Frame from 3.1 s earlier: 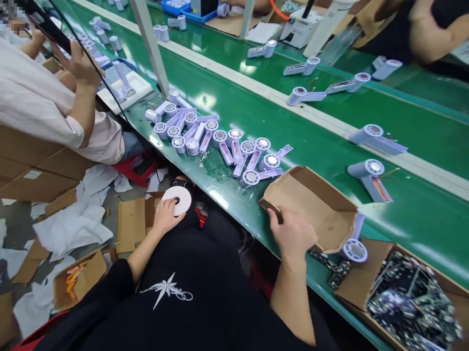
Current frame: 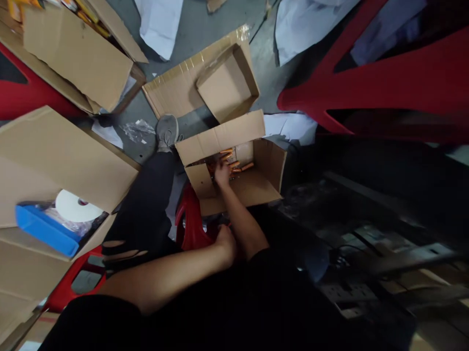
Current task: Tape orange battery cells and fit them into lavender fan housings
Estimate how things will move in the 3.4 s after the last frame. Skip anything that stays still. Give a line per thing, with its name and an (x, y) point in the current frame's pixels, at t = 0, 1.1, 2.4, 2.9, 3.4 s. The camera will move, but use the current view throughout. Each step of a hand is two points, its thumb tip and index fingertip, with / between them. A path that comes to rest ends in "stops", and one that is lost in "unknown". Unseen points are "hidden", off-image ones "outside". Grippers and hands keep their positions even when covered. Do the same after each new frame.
right hand: (213, 163)/(210, 162) (192, 163)/(204, 156) (201, 156)/(206, 152) (196, 161)/(202, 156) (206, 159)/(205, 158)

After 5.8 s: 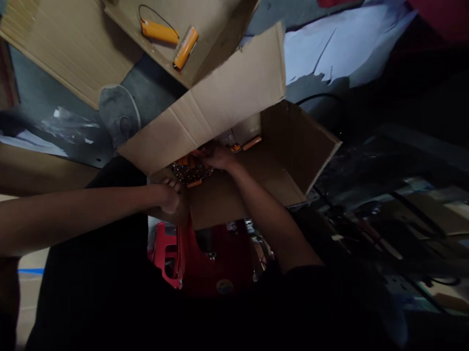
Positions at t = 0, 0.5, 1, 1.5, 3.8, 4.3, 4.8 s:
deep cardboard box with flaps: (231, 146) (207, 174) stops
large handful of orange battery cells: hidden (203, 156) (204, 147) (184, 112) (182, 173) (223, 171) outside
right hand: (196, 158)/(200, 152) (199, 150)/(202, 146) (198, 156)/(205, 141) (189, 111)/(193, 86) (185, 150)/(181, 155) (219, 157)/(210, 145) outside

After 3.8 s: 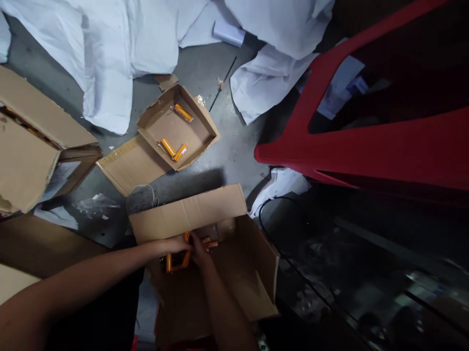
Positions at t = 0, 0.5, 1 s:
large handful of orange battery cells: (180, 254) (218, 258) (176, 138)
left hand: (196, 253)/(198, 244) (211, 287)/(224, 239) (183, 149)/(177, 133)
right hand: (186, 232)/(182, 235) (214, 246)/(208, 233) (189, 127)/(183, 130)

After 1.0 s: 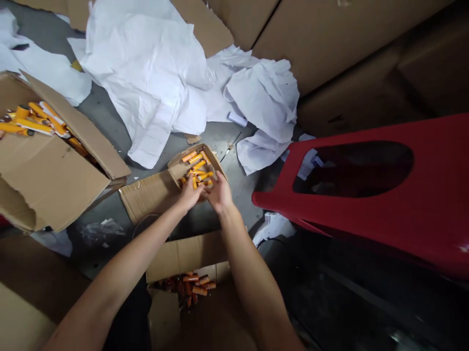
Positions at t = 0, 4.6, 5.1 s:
deep cardboard box with flaps: (198, 292) (216, 276) (215, 286)
left hand: (205, 187)/(199, 173) (170, 315)/(165, 310) (166, 327)/(159, 321)
right hand: (214, 172)/(207, 172) (176, 276)/(173, 268) unknown

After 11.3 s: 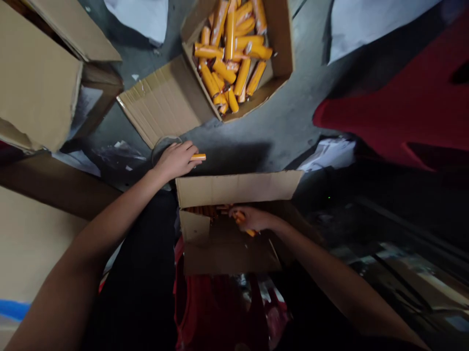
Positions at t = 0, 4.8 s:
left hand: (199, 163)/(194, 158) (231, 205)/(233, 209)

